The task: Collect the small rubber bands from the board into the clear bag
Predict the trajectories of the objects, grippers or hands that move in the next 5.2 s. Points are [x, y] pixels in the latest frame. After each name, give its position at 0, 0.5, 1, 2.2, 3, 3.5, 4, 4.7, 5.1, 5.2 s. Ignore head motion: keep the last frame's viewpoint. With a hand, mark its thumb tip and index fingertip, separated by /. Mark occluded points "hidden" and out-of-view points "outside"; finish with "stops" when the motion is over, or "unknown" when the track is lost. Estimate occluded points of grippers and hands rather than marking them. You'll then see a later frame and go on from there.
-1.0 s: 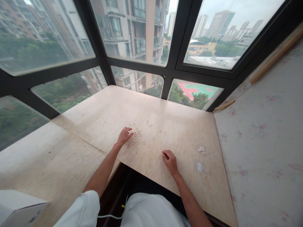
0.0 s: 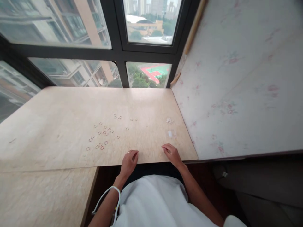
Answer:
small rubber band: [127, 129] [127, 129] [127, 129] [127, 129] [126, 129] [128, 129] [152, 127] [170, 126] hidden hidden
left hand: [137, 155]/[138, 153] [132, 152]/[134, 149] [136, 146]/[137, 144] [125, 131]/[125, 129] [125, 129]/[125, 130] [127, 129]/[127, 130] [153, 125]/[151, 126] [170, 127]/[170, 126] [156, 131]/[157, 130] [149, 134]/[150, 133]
right hand: [164, 148]/[160, 148] [162, 142]/[158, 141] [161, 140]/[157, 137] [157, 142]/[154, 142] [156, 143]/[154, 143] [157, 143]/[154, 143] stops

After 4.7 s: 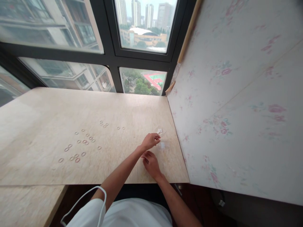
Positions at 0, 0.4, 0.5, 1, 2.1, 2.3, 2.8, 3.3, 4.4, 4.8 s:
small rubber band: [119, 128] [119, 128] [119, 128] [119, 128] [122, 134] [136, 135] [161, 141] hidden hidden hidden
left hand: [159, 141]/[160, 139] [143, 144]/[144, 143] [134, 148]/[135, 147] [116, 160]/[119, 158] [115, 160]/[119, 159] [116, 159]/[119, 158] [119, 157]/[121, 156] [118, 157]/[120, 156] [97, 126]/[99, 127] [98, 126]/[98, 127]
right hand: [145, 159]/[140, 158] [144, 159]/[139, 158] [144, 158]/[139, 158] [122, 136]/[121, 132] [121, 134]/[122, 135] [134, 134]/[137, 135] [162, 140]/[163, 141] [147, 155]/[147, 156] [144, 157]/[145, 156] [144, 157]/[145, 156]

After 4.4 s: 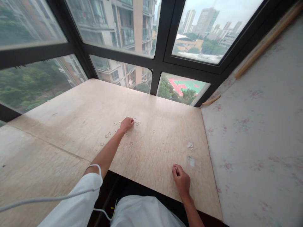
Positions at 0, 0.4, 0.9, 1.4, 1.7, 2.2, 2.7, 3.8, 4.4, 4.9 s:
small rubber band: [135, 122] [135, 122] [133, 122] [134, 121] [135, 123] [168, 137] [194, 155] hidden hidden hidden
left hand: [133, 122]/[134, 122] [134, 122]/[133, 123] [133, 123]/[133, 122] [132, 122]/[132, 123] [135, 123]/[135, 123] [169, 137]/[168, 138] [193, 157]/[194, 157] [140, 158]/[142, 157] [135, 157]/[138, 155] [134, 155]/[137, 154]
right hand: [174, 168]/[173, 166] [175, 168]/[173, 166] [175, 168]/[174, 166] [176, 169]/[174, 166] [176, 169]/[174, 166] [178, 170]/[174, 168] [181, 171]/[177, 168] [174, 169]/[173, 168] [141, 127]/[142, 122] [138, 128]/[141, 126]

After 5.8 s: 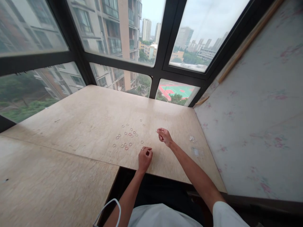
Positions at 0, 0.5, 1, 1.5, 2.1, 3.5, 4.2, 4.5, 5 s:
small rubber band: [157, 132] [174, 141] [200, 150] hidden hidden hidden hidden hidden hidden
small rubber band: [114, 146] [114, 146] [114, 146] [114, 146] [114, 146] [114, 146] [114, 147] [117, 148] [126, 148]
left hand: [150, 151]/[152, 150] [152, 151]/[153, 151] [153, 150]/[154, 150] [154, 150]/[155, 150] [152, 150]/[154, 149] [148, 148]/[149, 147] [114, 147]/[114, 146] [116, 147]/[115, 148] [129, 148]/[126, 149]
right hand: [157, 131]/[158, 131] [175, 141]/[175, 142] [200, 149]/[200, 150] [197, 150]/[197, 149] [186, 160]/[184, 158] stops

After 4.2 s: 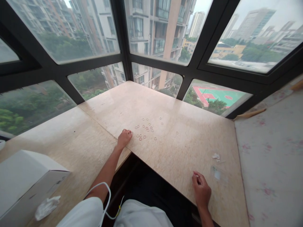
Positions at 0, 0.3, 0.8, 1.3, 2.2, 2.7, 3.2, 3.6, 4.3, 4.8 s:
small rubber band: [132, 134] [134, 135] [140, 138] [168, 145] [220, 171] hidden hidden hidden hidden hidden
small rubber band: [155, 138] [155, 138] [155, 138] [155, 138] [155, 138] [155, 138] [155, 138] [155, 138] [156, 140] [164, 145]
left hand: [131, 134]/[131, 133] [133, 134]/[132, 135] [141, 138]/[139, 139] [170, 144]/[166, 143] [218, 171]/[220, 172] [198, 161]/[200, 160] [165, 152]/[167, 152] [162, 153]/[164, 154] stops
right hand: [195, 175]/[194, 173] [195, 175]/[194, 173] [196, 175]/[194, 173] [198, 176]/[195, 172] [200, 177]/[196, 177] [199, 177]/[195, 173] [196, 176]/[193, 173] [183, 157]/[182, 156] [157, 140]/[156, 140] [165, 146]/[164, 146]

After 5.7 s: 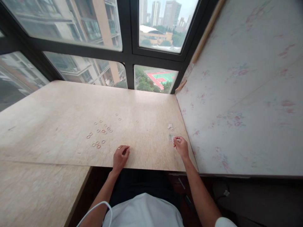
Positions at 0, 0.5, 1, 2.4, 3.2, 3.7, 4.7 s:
small rubber band: [98, 131] [98, 131] [98, 131] [98, 132] [123, 128] [167, 134] [172, 138]
left hand: [128, 149]/[129, 148] [128, 148]/[129, 147] [126, 148]/[127, 147] [97, 131]/[97, 134] [122, 126]/[121, 129] [168, 134]/[167, 135] [172, 138]/[172, 139]
right hand: [173, 139]/[174, 140] [170, 141]/[169, 141] [155, 151]/[154, 151] [156, 147]/[156, 147] [157, 146]/[156, 146] [159, 145]/[157, 145] [160, 144]/[161, 150]

